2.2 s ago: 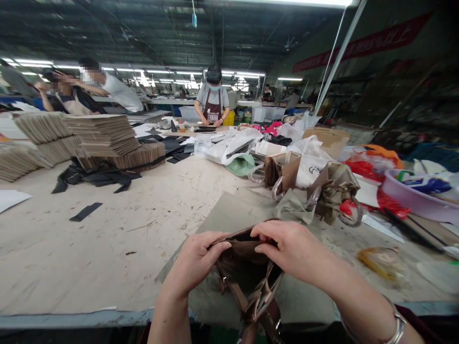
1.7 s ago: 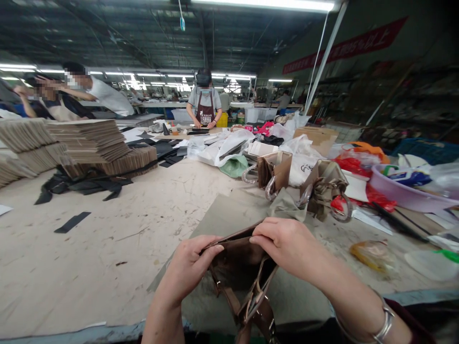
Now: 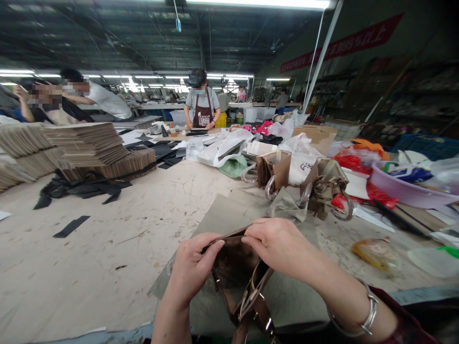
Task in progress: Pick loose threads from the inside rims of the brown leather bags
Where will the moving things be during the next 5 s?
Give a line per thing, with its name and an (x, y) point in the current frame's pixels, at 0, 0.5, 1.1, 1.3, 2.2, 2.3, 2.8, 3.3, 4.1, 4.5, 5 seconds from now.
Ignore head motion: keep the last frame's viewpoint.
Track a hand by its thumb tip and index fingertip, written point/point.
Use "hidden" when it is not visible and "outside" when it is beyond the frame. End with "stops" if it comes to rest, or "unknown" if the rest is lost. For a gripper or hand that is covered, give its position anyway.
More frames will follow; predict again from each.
brown leather handbag: (241, 278) (241, 278) (244, 278) (246, 278) (251, 274) (251, 274) (253, 273) (253, 273) (263, 272) stops
left hand: (222, 242)/(228, 240) (222, 242)/(229, 240) (227, 241)/(228, 242) (231, 238)/(232, 242) (235, 238)/(230, 249) (235, 238)/(230, 250) (237, 239)/(230, 251) (236, 239)/(231, 251) (254, 221)/(252, 226) (258, 221)/(251, 227) (259, 218)/(250, 225)
right hand: (247, 238)/(254, 247) (246, 230)/(255, 237) (246, 226)/(253, 234) (247, 227)/(253, 235) (258, 222)/(267, 228) (258, 222)/(267, 228) (261, 221)/(269, 227) (263, 220)/(270, 225) (274, 225)/(273, 206) (296, 235)/(286, 219) (294, 250)/(286, 231)

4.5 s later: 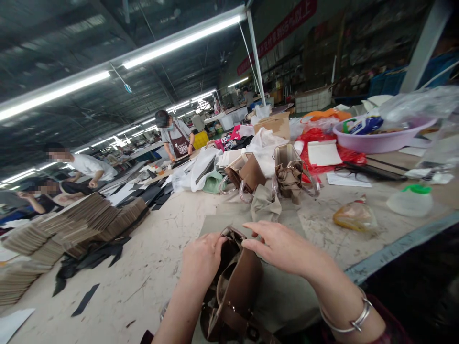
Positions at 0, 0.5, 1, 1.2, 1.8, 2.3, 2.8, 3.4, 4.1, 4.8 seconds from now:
brown leather handbag: (232, 288) (237, 286) (235, 286) (235, 285) (232, 282) (231, 282) (232, 288) (241, 282) (238, 293) (240, 295)
left hand: (221, 237)/(221, 244) (222, 234)/(220, 242) (221, 233)/(220, 238) (221, 232)/(219, 239) (223, 232)/(217, 246) (203, 246)/(201, 265) (196, 279)/(188, 303) (230, 262)/(229, 256) (224, 272)/(231, 265) (226, 271)/(233, 259)
right hand: (245, 241)/(241, 226) (255, 253)/(249, 236) (258, 257)/(255, 242) (258, 257)/(255, 244) outside/(202, 339) (261, 288)/(259, 294) (260, 258)/(264, 267) (257, 251)/(251, 245) (251, 262)/(226, 260) (246, 259)/(229, 260)

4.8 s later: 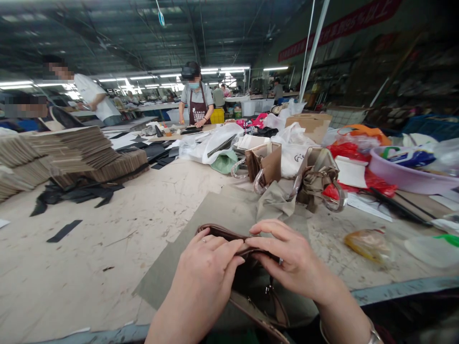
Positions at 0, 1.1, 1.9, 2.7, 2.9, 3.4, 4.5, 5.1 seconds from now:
brown leather handbag: (251, 286) (251, 288) (252, 278) (250, 278) (250, 278) (249, 281) (240, 285) (238, 287)
left hand: (238, 255)/(249, 245) (239, 258)/(247, 257) (231, 240)/(234, 250) (233, 238)/(238, 247) (233, 238)/(238, 246) (232, 239)/(236, 248) (221, 237)/(223, 247) (220, 235)/(222, 244)
right hand: (263, 250)/(245, 245) (255, 255)/(244, 256) (257, 245)/(250, 236) (262, 246)/(267, 258) (259, 247)/(257, 246) (245, 245)/(242, 246) (250, 243)/(248, 254) (234, 240)/(232, 247)

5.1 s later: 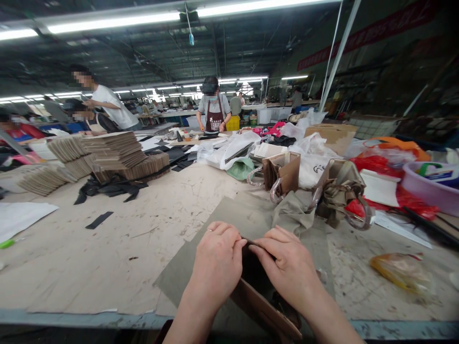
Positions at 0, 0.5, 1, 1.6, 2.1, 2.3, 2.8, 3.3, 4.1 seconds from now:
left hand: (240, 239)/(241, 248) (244, 250)/(249, 257) (232, 254)/(234, 247) (227, 241)/(230, 253) (230, 237)/(234, 246) (227, 235)/(233, 243) (227, 233)/(231, 241) (227, 235)/(228, 242) (227, 241)/(226, 227)
right hand: (253, 245)/(251, 252) (267, 256)/(274, 275) (270, 254)/(278, 274) (270, 249)/(278, 267) (269, 249)/(275, 264) (263, 251)/(267, 255) (254, 243)/(265, 256) (247, 241)/(264, 253) (239, 234)/(249, 244)

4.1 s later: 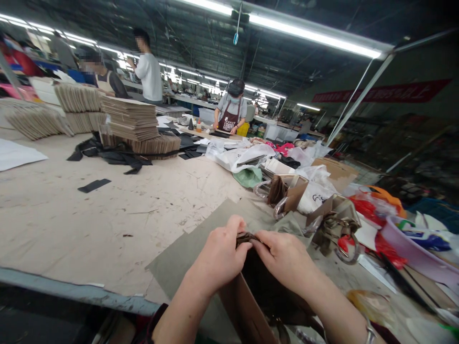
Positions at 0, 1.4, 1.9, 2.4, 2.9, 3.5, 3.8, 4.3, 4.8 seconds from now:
brown leather handbag: (261, 293) (272, 304) (276, 306) (276, 306) (276, 303) (277, 299) (277, 300) (277, 299) (271, 298)
left hand: (244, 244)/(245, 231) (254, 246)/(255, 244) (262, 254)/(266, 249) (261, 250)/(263, 253) (261, 241)/(260, 248) (258, 239)/(258, 245) (259, 240)/(259, 247) (260, 242)/(261, 246) (253, 241)/(257, 243)
right hand: (255, 240)/(261, 253) (276, 254)/(270, 254) (281, 252)/(271, 250) (280, 250)/(273, 256) (278, 249)/(270, 247) (275, 245)/(269, 246) (277, 245)/(271, 249) (277, 242)/(269, 245) (281, 246)/(273, 251)

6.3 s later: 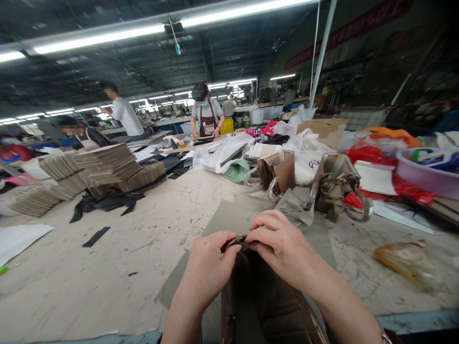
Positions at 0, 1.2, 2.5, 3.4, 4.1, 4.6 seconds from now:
brown leather handbag: (260, 296) (259, 297) (254, 305) (260, 301) (269, 298) (271, 298)
left hand: (235, 246)/(243, 245) (235, 244)/(241, 247) (235, 248)/(242, 255) (237, 251)/(242, 258) (242, 248)/(247, 255) (243, 246)/(247, 253)
right hand: (253, 240)/(246, 245) (252, 238)/(251, 244) (249, 240)/(253, 245) (252, 243)/(253, 234) (265, 241)/(252, 233) (267, 239)/(253, 237)

